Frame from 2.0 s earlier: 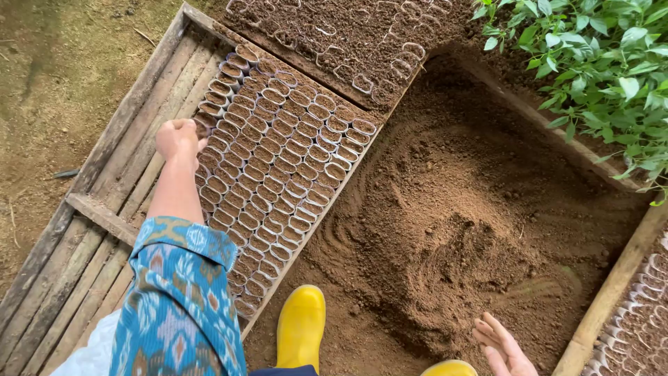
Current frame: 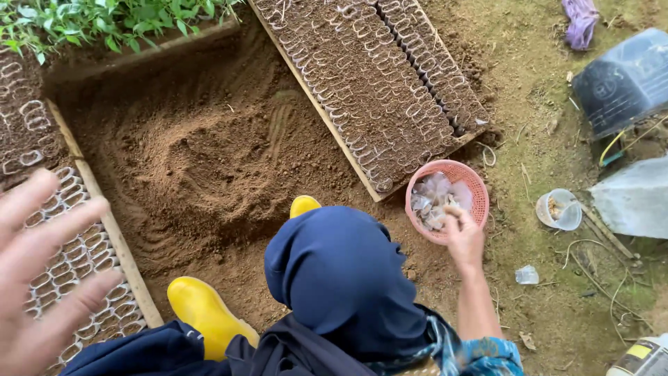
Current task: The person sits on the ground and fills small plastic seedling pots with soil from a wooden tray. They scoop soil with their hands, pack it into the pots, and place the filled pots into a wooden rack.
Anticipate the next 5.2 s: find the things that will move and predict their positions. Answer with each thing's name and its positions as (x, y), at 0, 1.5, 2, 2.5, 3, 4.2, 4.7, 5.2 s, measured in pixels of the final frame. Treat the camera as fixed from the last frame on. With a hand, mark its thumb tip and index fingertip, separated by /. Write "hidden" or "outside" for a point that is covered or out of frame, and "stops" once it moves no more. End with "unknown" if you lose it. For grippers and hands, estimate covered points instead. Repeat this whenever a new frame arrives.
small translucent plastic seedling pot: (449, 214) (244, 191) (220, 195) (219, 195) (235, 186) (218, 175) stops
left hand: (110, 278)/(95, 203) (233, 185)/(240, 189) (214, 196)/(216, 196) (217, 205)/(213, 192) (237, 189)/(232, 195) (219, 185)/(224, 185) (212, 181)/(215, 178) (220, 182)/(221, 183)
right hand: (446, 219)/(441, 210) (248, 189)/(243, 185) (223, 201)/(213, 191) (223, 187)/(219, 189) (236, 181)/(231, 182) (217, 157)/(216, 154) (174, 162)/(189, 161) (221, 166)/(208, 150)

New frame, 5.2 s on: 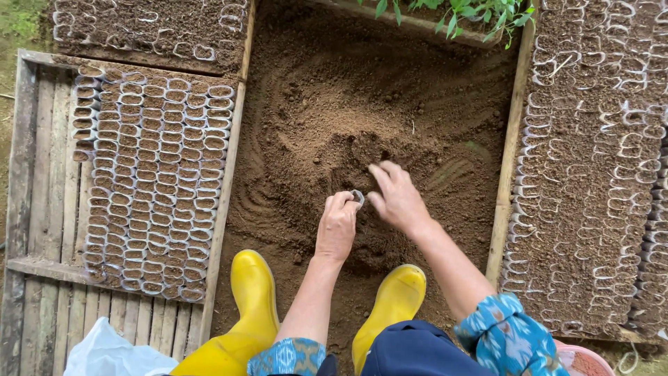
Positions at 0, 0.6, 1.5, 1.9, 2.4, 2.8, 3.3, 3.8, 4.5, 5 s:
small translucent plastic seedling pot: (356, 198) (351, 197) (352, 203) (352, 200) (346, 206) (352, 205) (335, 209) (338, 238) (352, 255) (343, 283)
left hand: (358, 207)/(358, 208) (355, 210)/(355, 211) (352, 209)/(352, 212) (353, 211)/(354, 215) (345, 212)/(345, 216) (350, 219)/(329, 188) (351, 220)/(341, 198) (362, 254)/(348, 216) (369, 272)/(361, 240) (366, 287)/(366, 263)
right hand: (371, 194)/(370, 167) (368, 192)/(361, 187) (368, 231)/(367, 207) (373, 207)/(360, 188) (364, 212)/(351, 209) (366, 209)/(364, 206) (359, 213)/(362, 182) (379, 232)/(372, 220) (366, 291)/(334, 268) (402, 305)/(340, 276)

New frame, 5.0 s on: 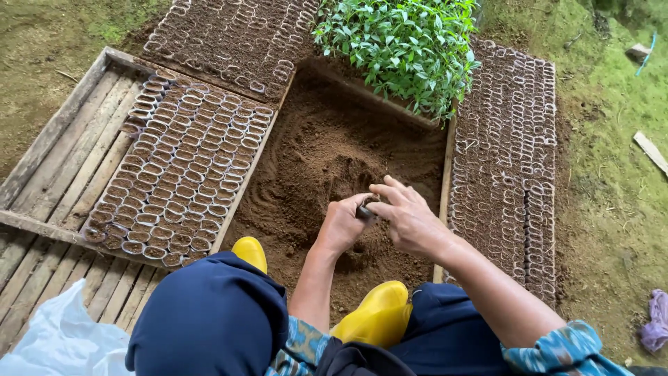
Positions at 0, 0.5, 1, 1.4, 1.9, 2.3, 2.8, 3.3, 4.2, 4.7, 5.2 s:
small translucent plastic seedling pot: (365, 210) (367, 207) (368, 208) (376, 195) (371, 200) (372, 198) (369, 204) (366, 208) (361, 202) (358, 203) (372, 217)
left hand: (383, 207)/(381, 197) (380, 221)/(379, 202) (383, 214)/(380, 197) (359, 191)/(367, 176) (358, 191)/(369, 182) (359, 190)/(365, 179) (379, 219)/(380, 205) (379, 224)/(381, 207) (375, 210)/(370, 192) (368, 207)/(366, 194) (381, 228)/(384, 213)
right hand: (403, 220)/(362, 208) (398, 212)/(375, 203) (383, 222)/(372, 209) (395, 200)/(379, 194) (402, 192)/(381, 183) (382, 202)/(375, 190) (387, 210)/(378, 202) (402, 220)/(361, 199) (410, 200)/(389, 183) (356, 251)/(356, 234) (414, 180)/(403, 192)

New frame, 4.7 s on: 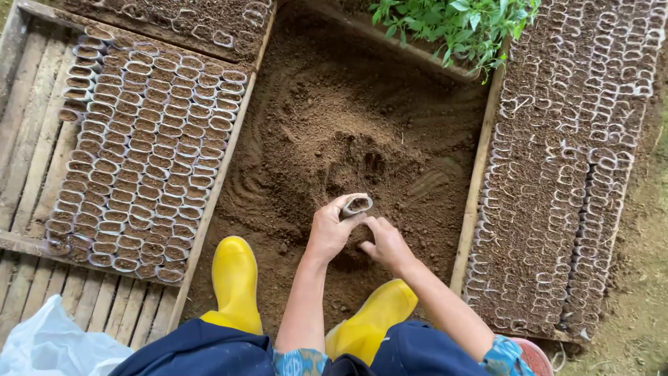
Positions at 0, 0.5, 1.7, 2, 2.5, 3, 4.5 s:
small translucent plastic seedling pot: (356, 206) (373, 228) (375, 240) (370, 247) (373, 245) (367, 247) (378, 248)
left hand: (369, 213)/(367, 194) (384, 245)/(389, 224) (389, 256)/(395, 236) (386, 263)/(388, 248) (392, 258)/(401, 244) (384, 259)/(390, 256) (384, 247)/(391, 234)
right hand: (361, 246)/(361, 224) (432, 186)/(415, 202) (411, 251)/(375, 234) (407, 259)/(369, 240) (421, 256)/(379, 236) (403, 264)/(368, 244) (415, 260)/(375, 232)

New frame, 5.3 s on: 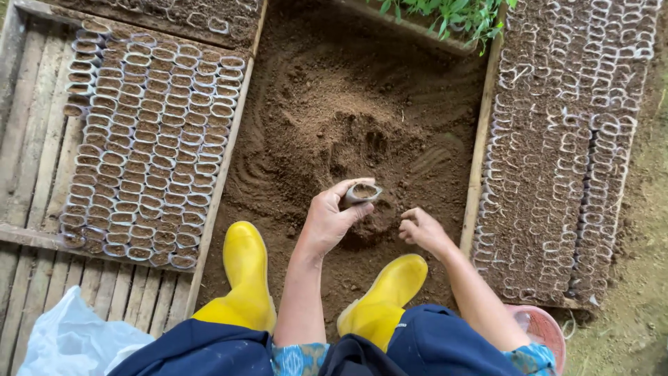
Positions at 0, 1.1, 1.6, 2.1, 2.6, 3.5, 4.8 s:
small translucent plastic seedling pot: (360, 195) (380, 209) (378, 210) (373, 213) (381, 214) (386, 214) (386, 220)
left hand: (376, 206)/(371, 181) (393, 225)/(392, 206) (392, 222)/(393, 202) (389, 223)/(393, 210) (391, 227)/(397, 212) (369, 184)/(402, 197) (396, 211)/(396, 211)
right hand: (403, 222)/(402, 216) (411, 179)/(397, 179) (416, 215)/(372, 195) (416, 226)/(370, 204) (421, 224)/(381, 200) (402, 215)/(403, 210) (417, 237)/(386, 199)

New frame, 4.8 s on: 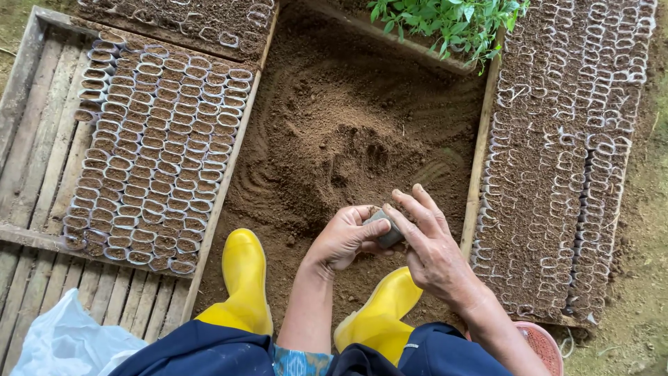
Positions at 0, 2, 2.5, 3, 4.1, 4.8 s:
small translucent plastic seedling pot: (384, 229) (80, 135) (87, 133) (84, 134) hidden hidden
left hand: (394, 220)/(394, 220) (80, 136)/(63, 128) (71, 118)/(75, 121) (70, 122)/(65, 129) (71, 140)/(70, 118) (72, 129)/(72, 112)

